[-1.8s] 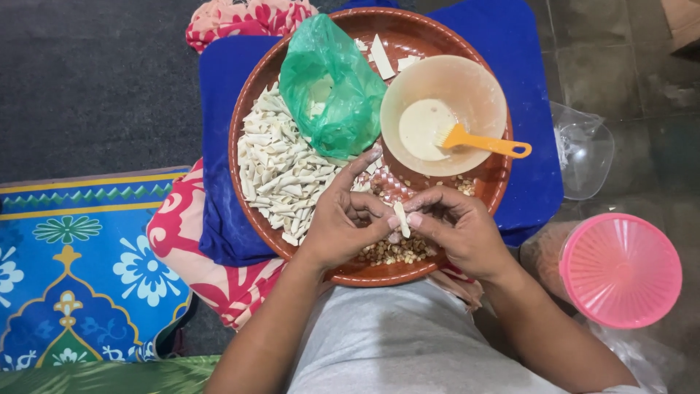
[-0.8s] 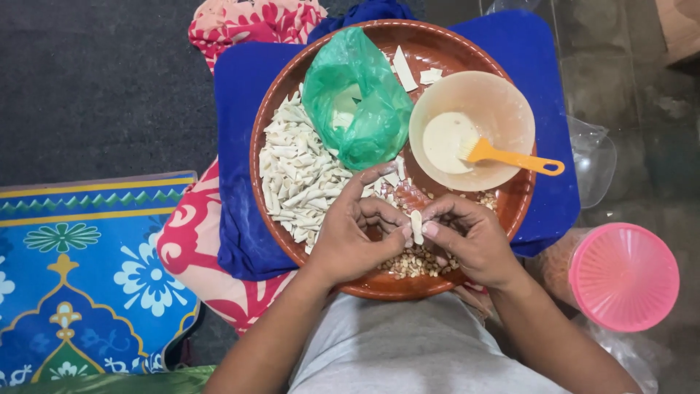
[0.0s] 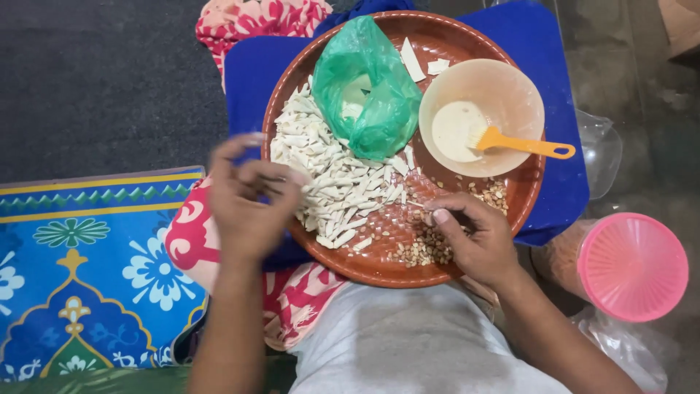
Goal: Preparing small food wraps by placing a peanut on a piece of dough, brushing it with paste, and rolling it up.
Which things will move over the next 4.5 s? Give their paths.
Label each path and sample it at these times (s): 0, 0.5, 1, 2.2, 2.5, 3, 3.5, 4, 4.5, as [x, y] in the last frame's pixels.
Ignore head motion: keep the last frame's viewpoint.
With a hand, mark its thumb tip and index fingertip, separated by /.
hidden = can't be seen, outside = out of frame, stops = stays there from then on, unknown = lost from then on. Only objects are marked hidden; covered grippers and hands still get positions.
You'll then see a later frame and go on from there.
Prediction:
orange pastry brush: [522, 144] [522, 144] [522, 144] [522, 144] [522, 144] [522, 144] [541, 143] [538, 134] [556, 140]
small white dough piece: hidden hidden hidden hidden hidden [380, 111] [446, 123] [469, 126] [464, 116]
left hand: [295, 183]/[254, 140] [270, 142]/[247, 105] [296, 102]/[287, 89] [346, 137]/[350, 123] [352, 118]/[352, 120] [367, 112]/[368, 100] [441, 118]/[430, 112] [458, 127]/[453, 104] [450, 115]/[445, 89]
right hand: [436, 212]/[427, 206] [417, 234]/[410, 228] [415, 229]/[405, 224] [429, 243]/[418, 231] [427, 239]/[417, 229] [531, 162]/[555, 138] [574, 166]/[560, 149] [577, 157]/[561, 141] [599, 164]/[592, 149]

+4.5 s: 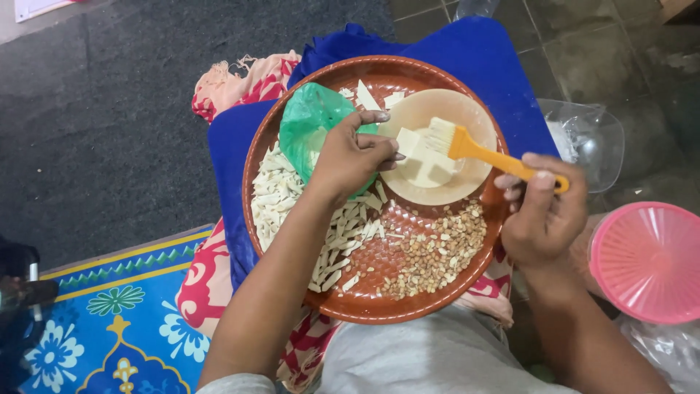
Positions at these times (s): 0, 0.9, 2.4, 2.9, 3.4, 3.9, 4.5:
orange pastry brush: [492, 156] [492, 147] [471, 144] stops
small white dough piece: [408, 143] [415, 151] [409, 166] stops
left hand: [391, 146]/[386, 120] [397, 152]/[392, 120] [392, 165]/[389, 135] [392, 166]/[388, 136] [390, 169]/[389, 140] [390, 172]/[381, 147] [396, 173]/[385, 149]
right hand: [541, 174]/[532, 159] [542, 144]/[528, 138] [395, 252]/[396, 241] [377, 254]/[372, 244] [370, 248]/[369, 244] [429, 190]/[424, 182] [417, 170]/[422, 168]

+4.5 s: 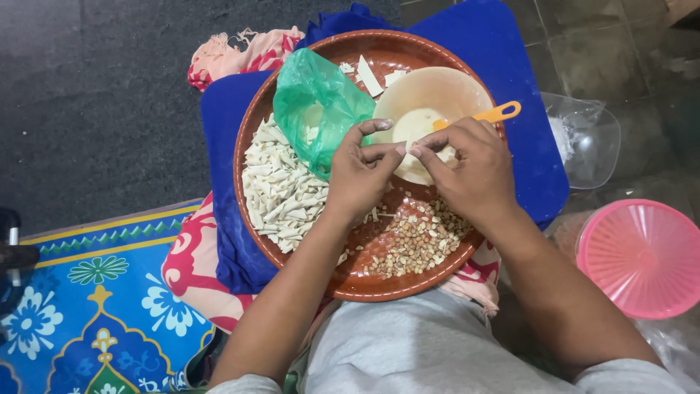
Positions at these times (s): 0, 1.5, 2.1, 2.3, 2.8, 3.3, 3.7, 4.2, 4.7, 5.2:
small white dough piece: [411, 148] [428, 159] [428, 152] [429, 150] [434, 158] [426, 145] [428, 150] stops
left hand: [398, 152]/[388, 128] [421, 170]/[406, 119] [422, 160]/[402, 117] [424, 159]/[399, 119] [430, 162]/[398, 122] [423, 154]/[396, 124] [423, 159]/[400, 128] [425, 166]/[408, 126] [421, 163]/[401, 125] [422, 159]/[390, 120]
right hand: [419, 149]/[423, 147] [434, 169]/[445, 146] [432, 167]/[435, 154] [439, 166]/[437, 154] [441, 172]/[433, 153] [445, 177]/[433, 148] [442, 167]/[434, 152] [443, 163]/[437, 153] [433, 174]/[434, 158] [436, 171]/[435, 160]

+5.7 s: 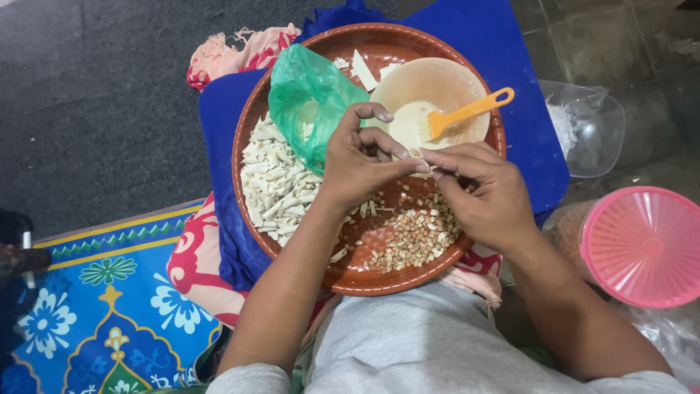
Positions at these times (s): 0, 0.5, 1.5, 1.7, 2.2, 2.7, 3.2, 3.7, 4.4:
small white dough piece: [421, 162] [421, 143] [425, 151] [428, 153] [431, 152] [430, 150] [430, 150] [430, 147] hidden
left hand: [423, 164]/[384, 120] [419, 150]/[389, 100] [421, 158]/[388, 111] [425, 164]/[404, 132] [422, 160]/[400, 123] [418, 157]/[392, 112] [419, 158]/[392, 119] [425, 158]/[398, 121] [416, 167]/[390, 134]
right hand: [441, 174]/[423, 156] [443, 169]/[431, 152] [437, 168]/[435, 158] [438, 162]/[437, 157] [443, 158]/[443, 155] [440, 157]/[440, 151] [438, 155]/[440, 152] [440, 155]/[440, 153] [444, 164]/[439, 140]

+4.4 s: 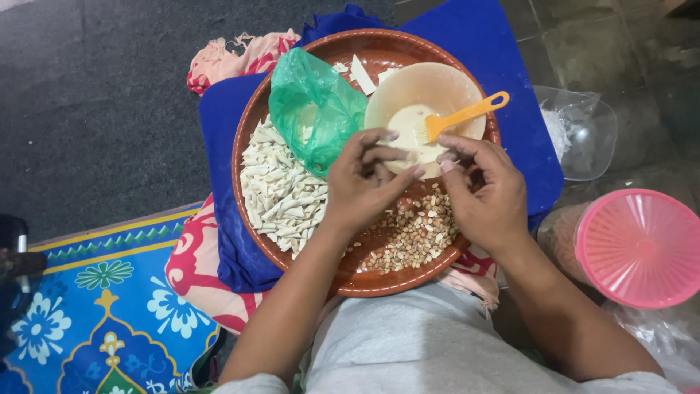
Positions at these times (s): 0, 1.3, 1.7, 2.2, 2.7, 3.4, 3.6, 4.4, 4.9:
small white dough piece: hidden hidden hidden hidden hidden hidden hidden [337, 155] [370, 173]
left hand: [418, 169]/[393, 136] [277, 239]/[252, 223] [286, 249]/[262, 231] [277, 240]/[264, 232] [290, 138]/[296, 126] [331, 124]/[339, 120] [329, 124]/[338, 117] [323, 163]/[323, 150] [366, 188]/[365, 175]
right hand: [446, 166]/[442, 143] [419, 201]/[409, 196] [416, 210]/[409, 200] [389, 240]/[385, 224] [391, 229]/[392, 221] [400, 220]/[403, 213] [399, 218]/[401, 212] [382, 194]/[376, 180] [373, 169]/[372, 164]

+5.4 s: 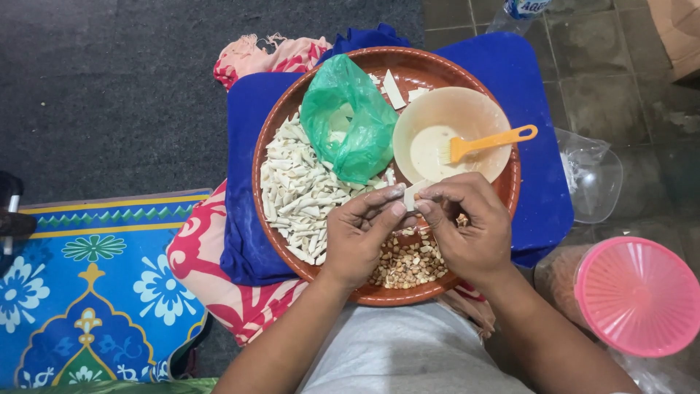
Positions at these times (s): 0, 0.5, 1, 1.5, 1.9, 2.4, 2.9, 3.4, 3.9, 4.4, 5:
orange pastry brush: [488, 141] [488, 141] [488, 141] [488, 141] [488, 141] [479, 154] [517, 141] [500, 140] [502, 141] [512, 133] [512, 133]
small white dough piece: [416, 195] [412, 198] [408, 195] [403, 204] [410, 159] [421, 153] [433, 145] [444, 146] [434, 143] [445, 150] [454, 150]
left hand: [400, 211]/[400, 193] [407, 218]/[392, 187] [411, 213]/[387, 180] [398, 212]/[370, 181] [400, 169]/[371, 145] [415, 156]/[383, 133] [425, 145]/[390, 128] [438, 147]/[400, 129] [425, 140]/[391, 122] [431, 147]/[405, 126] [443, 155]/[424, 132]
right hand: [422, 198]/[424, 191] [424, 205]/[423, 197] [426, 213]/[419, 199] [443, 203]/[442, 188] [516, 153]/[531, 130] [482, 154]/[494, 152] [557, 138]/[566, 142] [539, 135]/[549, 135] [531, 137]/[546, 135] [474, 158]/[478, 135] [469, 156]/[466, 146]

